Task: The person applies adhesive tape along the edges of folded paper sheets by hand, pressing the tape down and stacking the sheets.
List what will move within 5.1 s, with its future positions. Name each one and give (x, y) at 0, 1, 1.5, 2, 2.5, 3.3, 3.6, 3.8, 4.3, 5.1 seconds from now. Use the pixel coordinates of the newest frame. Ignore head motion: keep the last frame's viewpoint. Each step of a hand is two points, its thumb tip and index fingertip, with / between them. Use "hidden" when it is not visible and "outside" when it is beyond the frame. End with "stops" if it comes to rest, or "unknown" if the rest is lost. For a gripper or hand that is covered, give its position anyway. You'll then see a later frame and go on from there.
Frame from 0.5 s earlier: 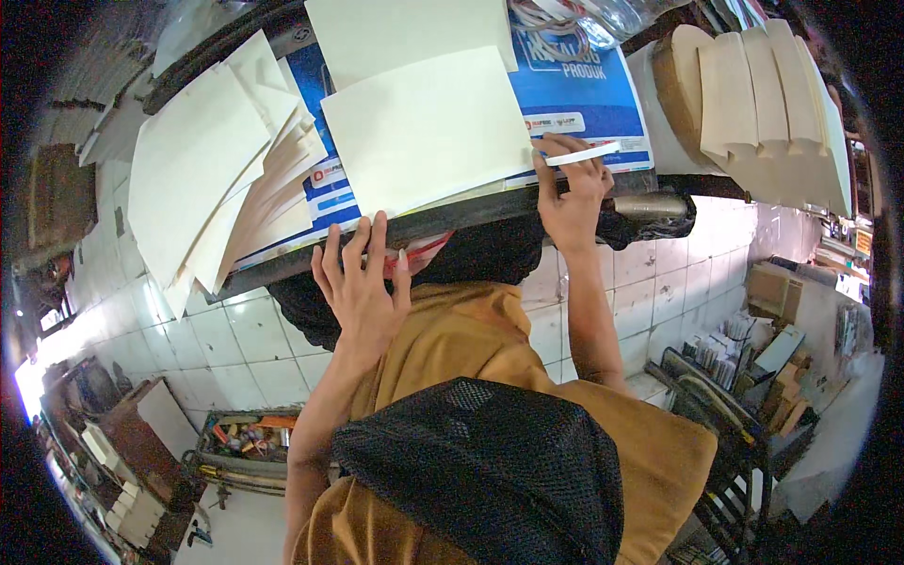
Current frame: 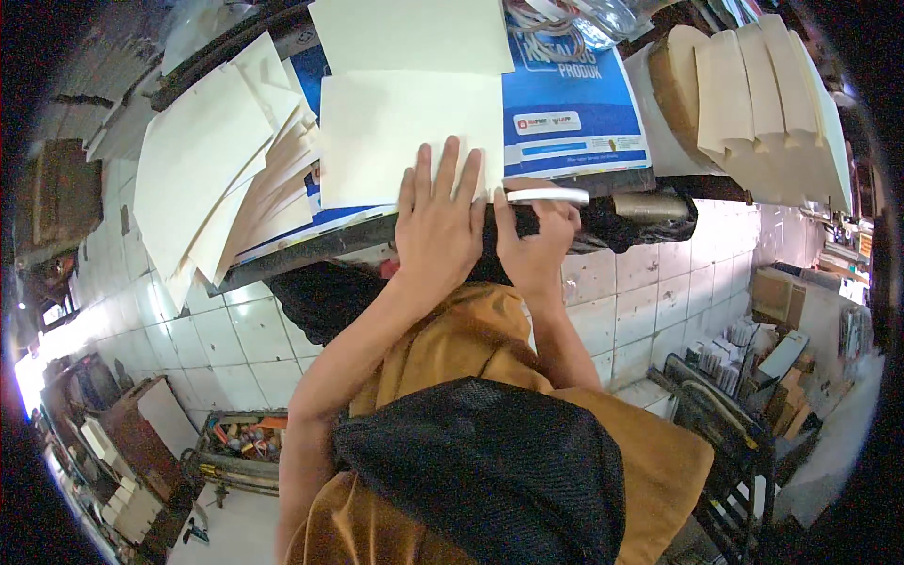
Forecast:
white adhesive tape roll: (548, 196) (601, 293) (607, 235) (620, 224) (521, 193) (469, 189) (474, 181) (547, 174) (573, 153) (588, 197)
folded cream paper sheet: (411, 138) (416, 157) (62, 141) (199, 170) stops
folded cream paper sheet: (410, 30) (410, 30) (410, 30) (406, 31) (426, 133) (428, 132) (429, 132) (431, 133) (429, 134) (408, 138)
left hand: (476, 198)/(471, 149) (492, 223)/(476, 173) (192, 191)/(166, 158) (431, 22)/outside (357, 199)/(346, 157) (375, 240)/(364, 200) (377, 243)/(374, 216) (381, 241)/(376, 217) (377, 241)/(370, 223) (477, 192)/(473, 144)
right hand: (499, 200)/(505, 186) (588, 281)/(603, 269) (620, 227)/(621, 208) (613, 207)/(628, 175) (450, 182)/(453, 144) (410, 188)/(398, 154) (417, 198)/(409, 169) (499, 168)/(504, 144) (520, 159)/(525, 149) (544, 185)/(552, 167)

